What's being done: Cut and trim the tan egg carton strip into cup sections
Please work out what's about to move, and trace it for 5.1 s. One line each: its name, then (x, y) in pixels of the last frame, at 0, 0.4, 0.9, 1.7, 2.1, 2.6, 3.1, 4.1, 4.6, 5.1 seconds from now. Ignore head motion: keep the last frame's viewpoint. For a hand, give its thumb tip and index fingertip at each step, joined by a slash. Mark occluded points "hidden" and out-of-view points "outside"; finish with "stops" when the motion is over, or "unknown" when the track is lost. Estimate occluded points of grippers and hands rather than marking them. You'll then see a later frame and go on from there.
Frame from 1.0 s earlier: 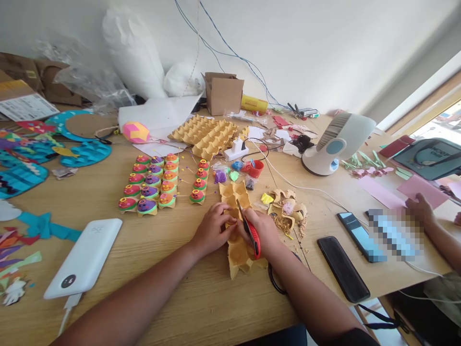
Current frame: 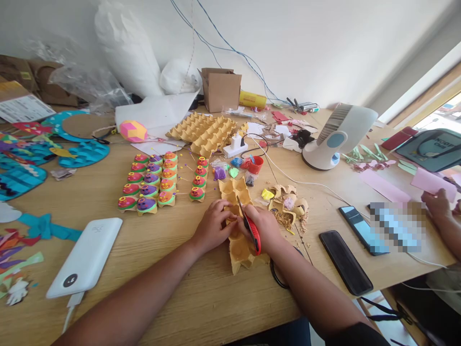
red utility knife: (252, 229) (252, 229) (251, 229) (252, 233) (252, 237) (252, 239) (250, 239) (252, 227) (256, 236) (252, 227)

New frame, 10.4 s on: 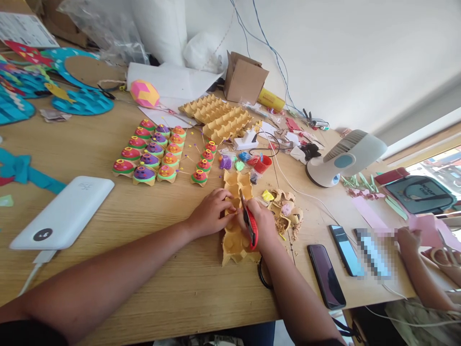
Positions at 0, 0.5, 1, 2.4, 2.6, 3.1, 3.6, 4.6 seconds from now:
red utility knife: (250, 223) (250, 225) (258, 227) (258, 241) (259, 238) (255, 233) (255, 234) (251, 225)
right hand: (242, 211)/(245, 215) (240, 213)/(244, 216) (245, 213)/(248, 214) (245, 221)/(248, 229) (247, 218)/(245, 219) (244, 217)/(243, 213) (244, 216)/(244, 214) (242, 213)/(244, 215)

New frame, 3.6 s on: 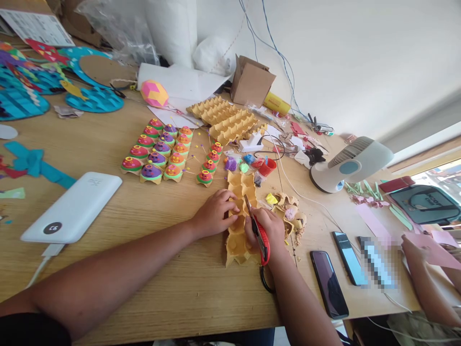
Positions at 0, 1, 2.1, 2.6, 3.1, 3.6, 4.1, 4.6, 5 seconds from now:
red utility knife: (259, 236) (255, 227) (257, 227) (258, 229) (261, 239) (257, 229) (258, 234) (259, 231) (260, 235)

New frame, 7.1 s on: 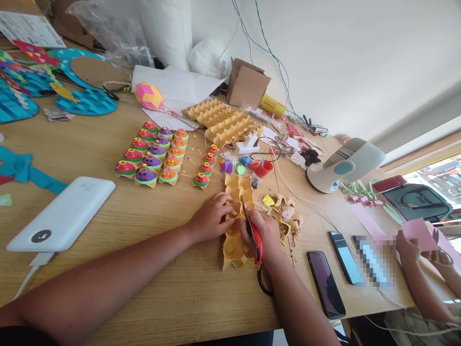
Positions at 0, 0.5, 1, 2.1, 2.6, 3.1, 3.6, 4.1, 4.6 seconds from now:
red utility knife: (254, 235) (259, 229) (295, 241) (258, 264) (258, 265) (258, 265) (257, 264) (259, 263) (253, 258)
right hand: (243, 221)/(244, 221) (247, 215)/(249, 213) (280, 220)/(283, 213) (246, 245)/(247, 238) (247, 246)/(248, 240) (248, 246)/(247, 239) (246, 249)/(246, 239) (244, 244)/(247, 237) (241, 243)/(245, 235)

